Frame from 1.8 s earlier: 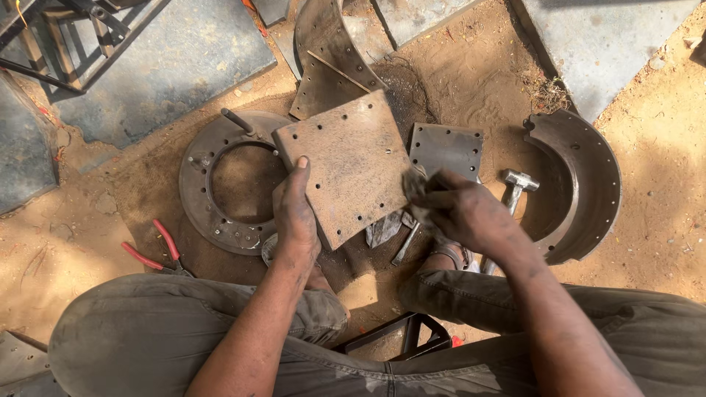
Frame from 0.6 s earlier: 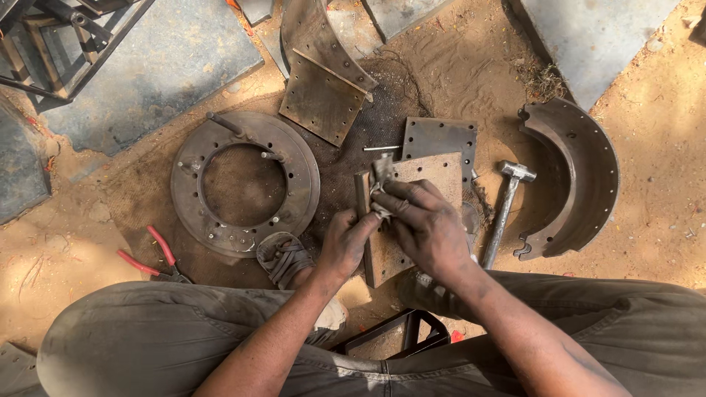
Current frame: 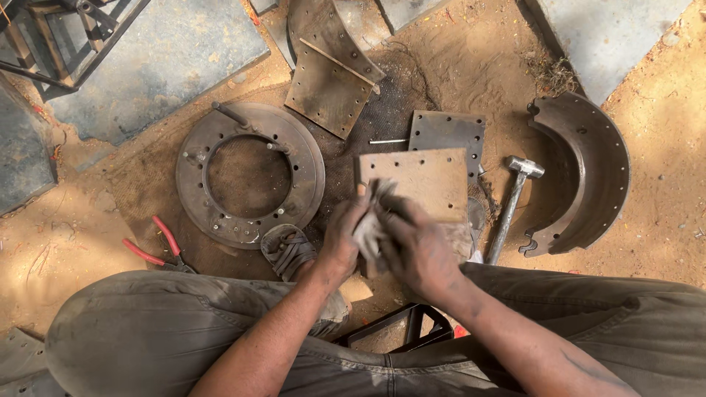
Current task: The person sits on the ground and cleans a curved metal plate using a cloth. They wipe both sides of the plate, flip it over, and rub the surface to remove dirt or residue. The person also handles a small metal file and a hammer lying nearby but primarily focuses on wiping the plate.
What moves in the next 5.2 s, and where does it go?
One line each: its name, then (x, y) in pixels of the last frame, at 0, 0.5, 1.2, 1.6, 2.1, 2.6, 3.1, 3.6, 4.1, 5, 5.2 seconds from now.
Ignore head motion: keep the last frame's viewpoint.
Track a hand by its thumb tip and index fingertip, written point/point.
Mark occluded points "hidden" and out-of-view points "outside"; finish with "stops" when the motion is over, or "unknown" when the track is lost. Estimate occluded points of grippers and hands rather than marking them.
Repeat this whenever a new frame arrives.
curved tan plate with holes (brake lining): (413, 198) (383, 184) (357, 158) (387, 185) (385, 184) (382, 185) (387, 179) (410, 185) (396, 183) (372, 208) (397, 192)
dirty grey cloth rag: (375, 226) (378, 229) (400, 227) (429, 248) (426, 254) (429, 255) (427, 252) (400, 226) (445, 174) (377, 184) (368, 203)
left hand: (356, 193)/(386, 205) (324, 179)/(328, 172) (283, 165)/(311, 148) (299, 164)/(330, 151) (299, 164)/(333, 152) (299, 164)/(323, 152) (321, 166)/(329, 153) (363, 206)/(364, 184) (373, 212)/(360, 175) (370, 226)/(366, 189) (369, 219)/(361, 202)
right hand: (381, 236)/(376, 215) (384, 252)/(359, 226) (415, 209)/(409, 178) (403, 230)/(410, 210) (400, 232)/(410, 213) (401, 232)/(417, 214) (403, 230)/(412, 208) (408, 219)/(411, 201) (468, 172)/(471, 169) (396, 216)/(389, 191) (379, 257)/(369, 236)

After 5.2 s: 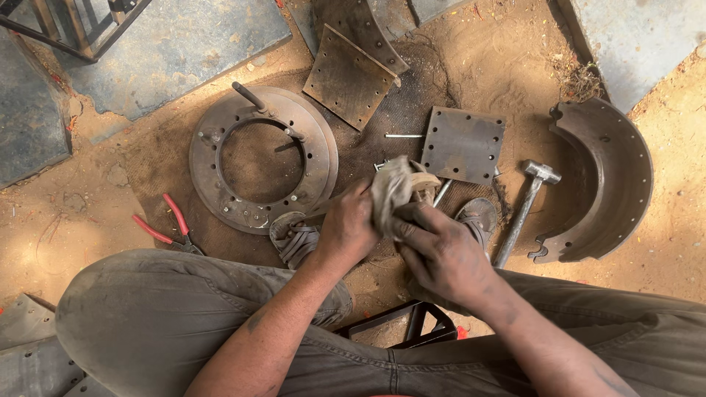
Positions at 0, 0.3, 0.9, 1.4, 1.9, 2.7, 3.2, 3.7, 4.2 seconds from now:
curved tan plate with holes (brake lining): (419, 185) (416, 180) (411, 183) (397, 197) (397, 198) (395, 173) (398, 196) (441, 241) (364, 179)
dirty grey cloth rag: (392, 193) (448, 198) (407, 200) (419, 186) (424, 181) (437, 208) (447, 241) (417, 201) (437, 195)
left hand: (389, 209)/(382, 192) (390, 209)/(392, 172) (392, 212)/(395, 175) (396, 213)/(395, 179) (397, 213)/(397, 182) (375, 175)/(369, 156) (325, 148)/(351, 144) (382, 219)/(384, 194) (385, 190)/(361, 175)
right hand: (399, 247)/(390, 225) (483, 170)/(479, 170) (428, 201)/(421, 185) (417, 206)/(416, 180) (417, 212)/(415, 188) (448, 199)/(447, 188) (434, 195)/(430, 222) (429, 234)/(424, 223) (460, 175)/(462, 164)

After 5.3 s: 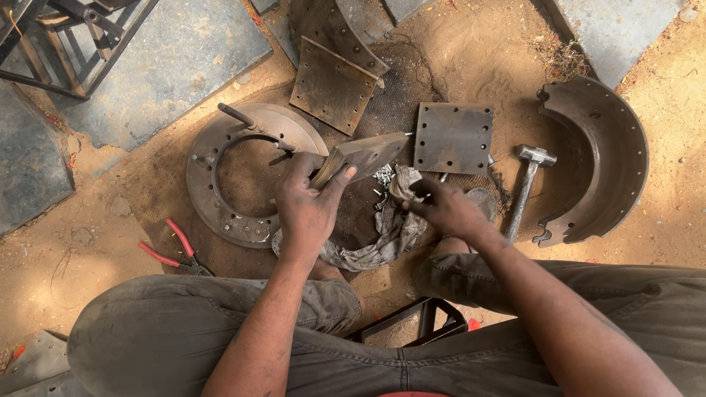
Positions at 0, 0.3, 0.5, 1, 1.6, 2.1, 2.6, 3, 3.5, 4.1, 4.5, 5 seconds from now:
curved tan plate with holes (brake lining): (359, 158) (367, 185) (357, 187) (359, 179) (356, 181) (363, 177) (368, 183) (369, 184) (369, 198) (364, 209) (361, 211) (356, 210)
dirty grey cloth rag: (395, 223) (400, 250) (406, 264) (364, 258) (389, 220) (455, 163) stops
flat metal scraper blade: hidden hidden hidden hidden hidden hidden (438, 170) (476, 167) (440, 172) (448, 164) (433, 166) (414, 176)
left hand: (351, 169)/(329, 175) (373, 189)/(352, 186) (364, 194)/(346, 190) (363, 206)/(348, 190) (351, 210)/(341, 188) (362, 212)/(350, 191) (368, 217)/(354, 196) (367, 216)/(357, 205) (364, 220)/(360, 204) (366, 231)/(371, 197) (360, 233)/(371, 196) (358, 235)/(369, 200)
right hand: (405, 207)/(413, 195) (419, 208)/(430, 188) (419, 209)/(428, 189) (412, 259)/(400, 261) (498, 200)/(503, 188) (394, 214)/(385, 206) (430, 169)/(437, 159) (480, 152)/(485, 133) (436, 170)/(442, 149) (442, 161)/(449, 150) (430, 161)/(437, 152) (418, 172)/(419, 165)

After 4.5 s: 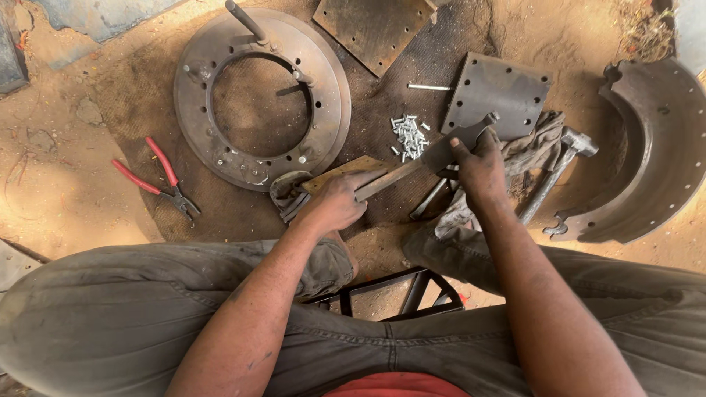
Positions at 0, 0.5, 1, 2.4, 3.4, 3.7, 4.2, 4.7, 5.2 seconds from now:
curved tan plate with holes (brake lining): (366, 181) (361, 178) (365, 181) (339, 178) (366, 172) (359, 170) (369, 170) (364, 168) (361, 170)
flat metal scraper blade: (455, 144) (432, 151) (429, 160) (404, 169) (407, 162) (405, 163) (419, 159) (410, 160) (401, 159)
left hand: (362, 204)/(381, 167) (359, 206)/(377, 170) (368, 201)/(379, 174) (378, 195)/(370, 186) (372, 187)/(371, 164) (371, 187)/(374, 169) (368, 185)/(372, 166) (365, 185)/(367, 164) (366, 186)/(364, 168)
right hand: (453, 139)/(463, 129) (437, 148)/(439, 140) (429, 151)/(428, 152) (409, 162)/(402, 159) (415, 156)/(411, 154) (414, 155)/(411, 155) (421, 151)/(417, 151) (415, 154)/(407, 154) (407, 154)/(403, 157)

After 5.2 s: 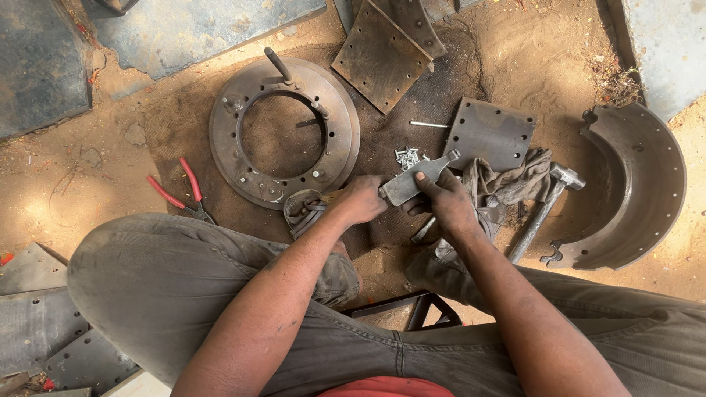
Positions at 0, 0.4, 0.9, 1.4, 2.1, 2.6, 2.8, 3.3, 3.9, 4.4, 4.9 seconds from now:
flat metal scraper blade: (417, 179) (414, 179) (460, 142) (441, 167) (438, 174) (432, 175) (428, 174) (416, 174) (415, 176) (417, 175) (426, 172)
left hand: (384, 205)/(382, 188) (385, 203)/(382, 185) (381, 201)/(384, 177) (381, 200)/(384, 181) (379, 200)/(383, 177) (379, 198)/(383, 177) (380, 197)/(383, 176) (382, 197)/(383, 171) (384, 197)/(383, 180) stops
right hand: (423, 174)/(419, 177) (420, 173)/(415, 177) (478, 139)/(455, 149) (444, 163)/(441, 164) (445, 169)/(440, 171) (437, 168)/(430, 174) (432, 167)/(426, 177) (422, 168)/(420, 178) (420, 171)/(415, 178) (421, 169)/(419, 176) (429, 165)/(429, 174)

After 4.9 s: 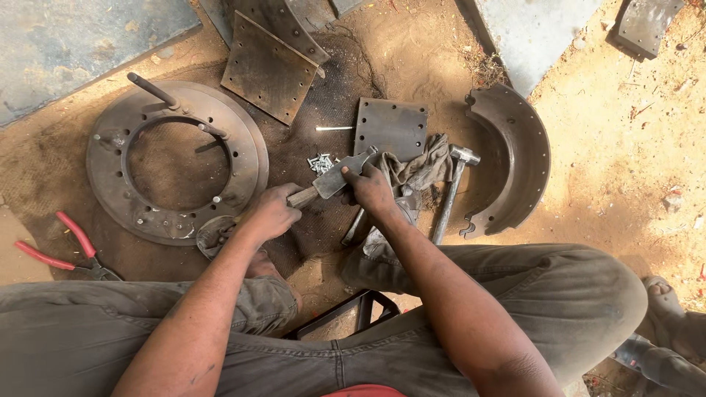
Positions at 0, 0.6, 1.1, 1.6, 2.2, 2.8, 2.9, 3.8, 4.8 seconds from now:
curved tan plate with holes (brake lining): (302, 197) (299, 198) (299, 198) (297, 181) (294, 187) (315, 179) (316, 185) (316, 190) (309, 189)
flat metal scraper blade: (342, 174) (329, 168) (326, 172) (323, 191) (322, 192) (377, 153) (379, 155) (372, 163) (361, 170)
left hand: (300, 214)/(300, 191) (299, 213)/(299, 190) (299, 212)/(298, 186) (297, 201)/(290, 177) (301, 204)/(296, 180) (302, 202)/(306, 178) stops
right hand: (343, 167)/(346, 176) (323, 178)/(333, 166) (319, 187)/(322, 177) (325, 203)/(303, 175) (315, 195)/(304, 173) (357, 159)/(356, 150) (367, 160)/(369, 152) (375, 155)/(383, 150) (367, 162)/(365, 167)

